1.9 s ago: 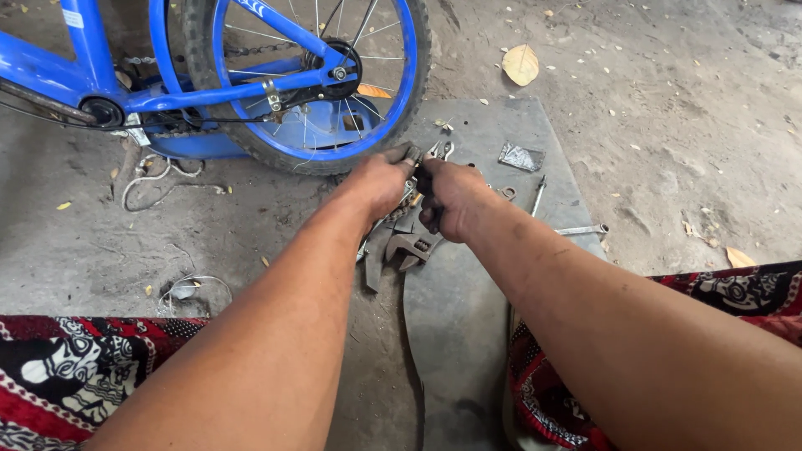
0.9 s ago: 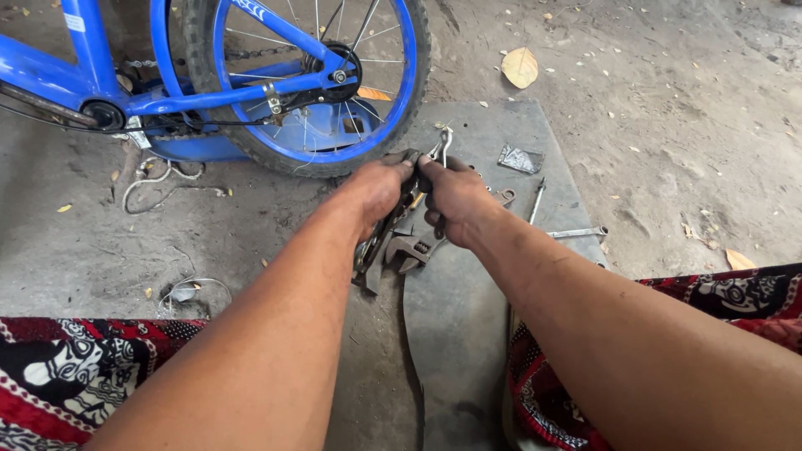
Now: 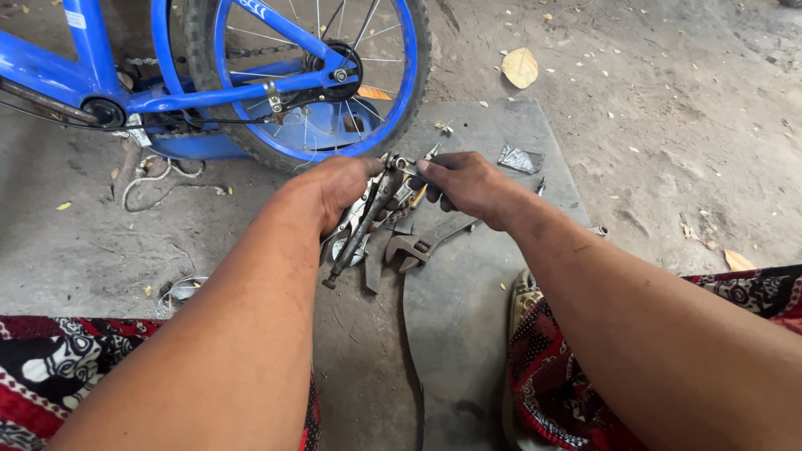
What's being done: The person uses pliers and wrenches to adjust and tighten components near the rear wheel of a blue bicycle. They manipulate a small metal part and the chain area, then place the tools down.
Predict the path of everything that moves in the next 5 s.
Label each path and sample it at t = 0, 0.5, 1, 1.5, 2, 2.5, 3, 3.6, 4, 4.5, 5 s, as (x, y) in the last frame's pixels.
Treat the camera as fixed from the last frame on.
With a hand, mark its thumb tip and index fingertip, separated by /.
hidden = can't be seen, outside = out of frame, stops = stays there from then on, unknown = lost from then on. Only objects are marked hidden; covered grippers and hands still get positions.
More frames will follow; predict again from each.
locking pliers: (362, 218) (365, 218) (378, 215) (375, 215) (373, 159) (355, 218) (389, 205) (372, 210) (373, 217) (361, 213) (386, 231)
silver offset ring wrench: (424, 174) (425, 173) (425, 171) (426, 171) (399, 167) (456, 163) (434, 173) (396, 191) (465, 179) (450, 208) (443, 244)
small metal bolt: (399, 162) (401, 162) (409, 152) (408, 152) (382, 143) (400, 139) (421, 135) (392, 135) (400, 143) (410, 154) (420, 164)
left hand: (387, 164)/(403, 185) (389, 168)/(406, 183) (402, 157)/(416, 177) (395, 158)/(411, 177) (381, 154)/(371, 126) (390, 180)/(406, 171) (402, 137)/(422, 154) (383, 140)/(390, 130) (415, 191)/(412, 214) (379, 143)/(395, 167) (413, 168)/(421, 175)
right hand: (418, 163)/(421, 190) (421, 161)/(425, 184) (429, 156)/(420, 178) (426, 155)/(421, 182) (391, 174)/(389, 190) (453, 135)/(467, 139) (442, 192)/(429, 210) (397, 207)/(391, 225) (493, 129)/(496, 148) (444, 139)/(444, 166) (428, 158)/(417, 178)

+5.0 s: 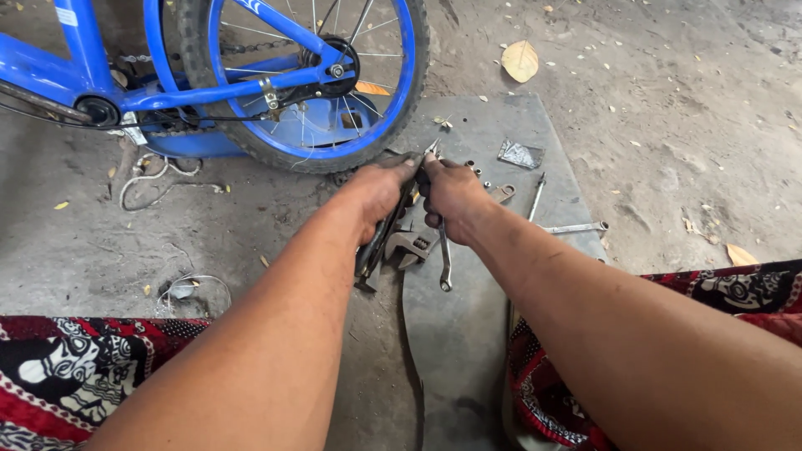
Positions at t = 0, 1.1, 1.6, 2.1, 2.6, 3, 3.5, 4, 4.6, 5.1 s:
locking pliers: (386, 228) (387, 222) (384, 230) (385, 229) (385, 229) (389, 238) (416, 266) (450, 262) (472, 252) (478, 256)
silver offset ring wrench: (444, 241) (442, 244) (445, 242) (445, 244) (444, 244) (452, 248) (485, 283) (497, 278) (491, 308) (491, 308)
small metal bolt: (420, 159) (420, 162) (413, 170) (415, 170) (416, 166) (416, 179) (441, 207) (472, 214) (483, 226) (490, 233)
left hand: (413, 164)/(420, 171) (406, 158)/(417, 187) (406, 161)/(420, 186) (405, 162)/(412, 187) (403, 162)/(415, 187) (403, 175)/(418, 195) (435, 206)/(440, 225) (461, 213)/(466, 225) (465, 259)/(455, 267) (467, 256)/(460, 280)
right hand: (428, 153)/(417, 173) (430, 153)/(426, 180) (416, 169)/(419, 179) (421, 167)/(424, 178) (420, 168)/(422, 179) (428, 181)/(427, 187) (482, 240)/(478, 245) (480, 215)/(474, 225) (443, 290)/(442, 283) (486, 259)/(462, 276)

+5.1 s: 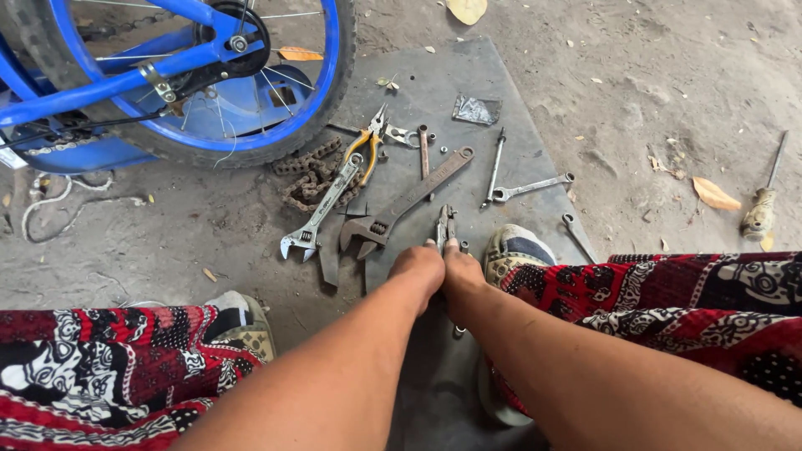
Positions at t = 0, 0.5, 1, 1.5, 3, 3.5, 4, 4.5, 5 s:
locking pliers: (445, 236) (441, 236) (440, 232) (439, 230) (401, 248) (379, 282) stops
large rusty adjustable wrench: (409, 199) (409, 199) (409, 199) (409, 199) (409, 199) (409, 199) (376, 170) (361, 173) (361, 173)
small metal bolt: (452, 212) (449, 213) (447, 211) (446, 210) (421, 213) (421, 213) (421, 213) hidden hidden
left hand: (431, 240)/(428, 265) (427, 238)/(431, 264) (427, 237)/(430, 266) (428, 236)/(428, 265) (362, 240)/(348, 244) (351, 228)/(344, 213) (368, 223)/(339, 216) (376, 232)/(353, 223) (379, 233)/(354, 220)
right hand: (453, 239)/(431, 259) (448, 236)/(435, 267) (446, 235)/(435, 260) (444, 234)/(432, 265) (427, 250)/(435, 268) (406, 238)/(418, 238) (385, 244)/(384, 225) (398, 222)/(402, 210) (396, 226)/(405, 211)

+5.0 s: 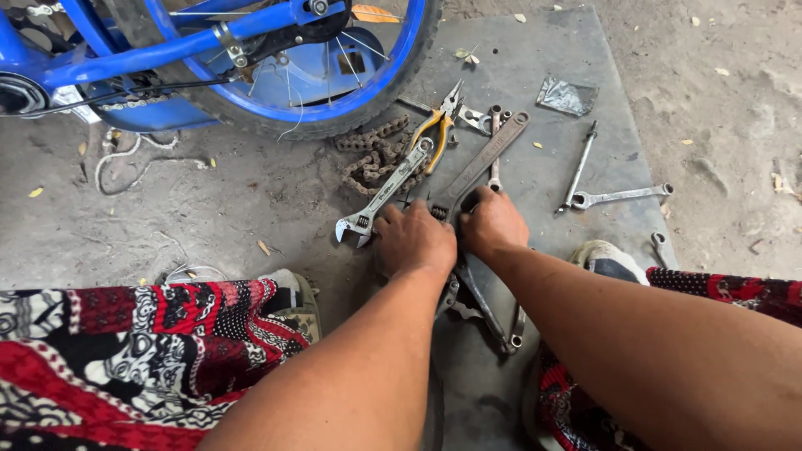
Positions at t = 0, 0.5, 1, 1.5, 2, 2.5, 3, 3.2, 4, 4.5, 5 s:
small metal bolt: hidden hidden hidden hidden hidden hidden (348, 146) (342, 129) (354, 144) (345, 132) (335, 119)
thin brake cable wire: (291, 100) (291, 100) (291, 100) (291, 100) (291, 100) (291, 100) (291, 100) (291, 100) (286, 108) (260, 119) (272, 101)
left hand: (447, 226)/(420, 207) (447, 220)/(419, 202) (458, 211)/(439, 199) (445, 208)/(428, 204) (393, 193)/(390, 209) (365, 179)/(372, 201) (352, 141)/(363, 150) (349, 126)/(361, 129) (320, 136)/(317, 133) (333, 125)/(336, 147) (346, 111)/(355, 118)
right hand: (463, 217)/(474, 201) (513, 217)/(533, 210) (506, 197)/(522, 185) (484, 202)/(494, 205) (396, 203)/(401, 199) (383, 188)/(384, 187) (359, 144)/(357, 146) (363, 128)/(361, 129) (368, 146)/(367, 146) (372, 152)/(369, 155) (360, 118)/(351, 120)

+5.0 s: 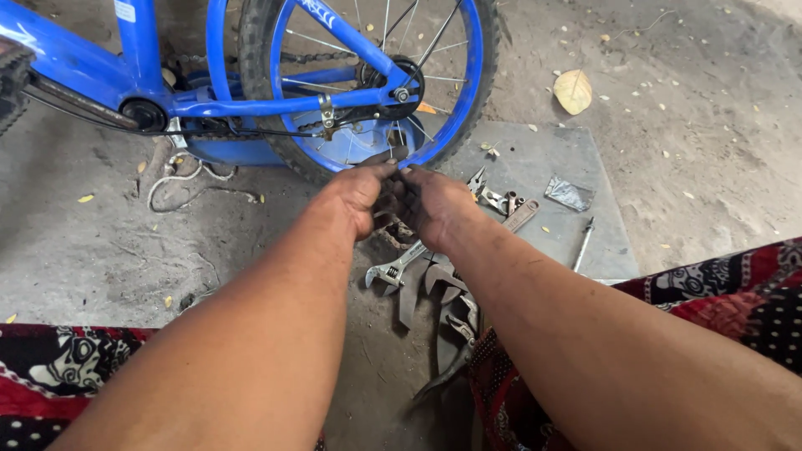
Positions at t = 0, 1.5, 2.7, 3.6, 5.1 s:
small metal bolt: (401, 172) (425, 187) (417, 184) stops
thin brake cable wire: (390, 158) (407, 181) (402, 173) stops
right hand: (410, 171)/(403, 172) (425, 188)/(429, 180) (418, 184)/(422, 174) (421, 185)/(417, 185) (420, 177)/(422, 172)

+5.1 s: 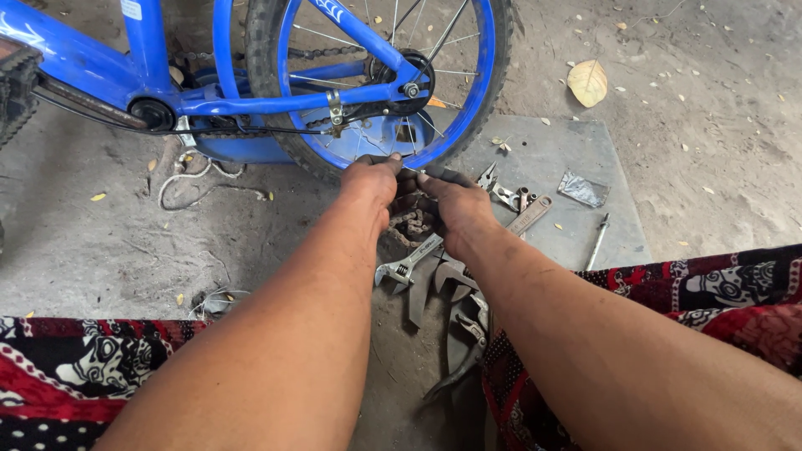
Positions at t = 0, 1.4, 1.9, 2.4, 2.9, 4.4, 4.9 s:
small metal bolt: (421, 177) (405, 177) (402, 172) hidden hidden hidden hidden
thin brake cable wire: (409, 169) (401, 167) (400, 162) (383, 145) (388, 154) (393, 168) (394, 156)
left hand: (397, 155)/(394, 161) (399, 177)/(397, 186) (398, 172)/(398, 171) (381, 141)/(382, 163) (394, 168)/(377, 182) (391, 172)/(396, 184) (381, 164)/(375, 173)
right hand: (423, 176)/(425, 172) (413, 175)/(407, 192) (405, 169)/(406, 176) (414, 178)/(405, 189) (417, 188)/(410, 200) (426, 172)/(418, 181) (412, 163)/(406, 165)

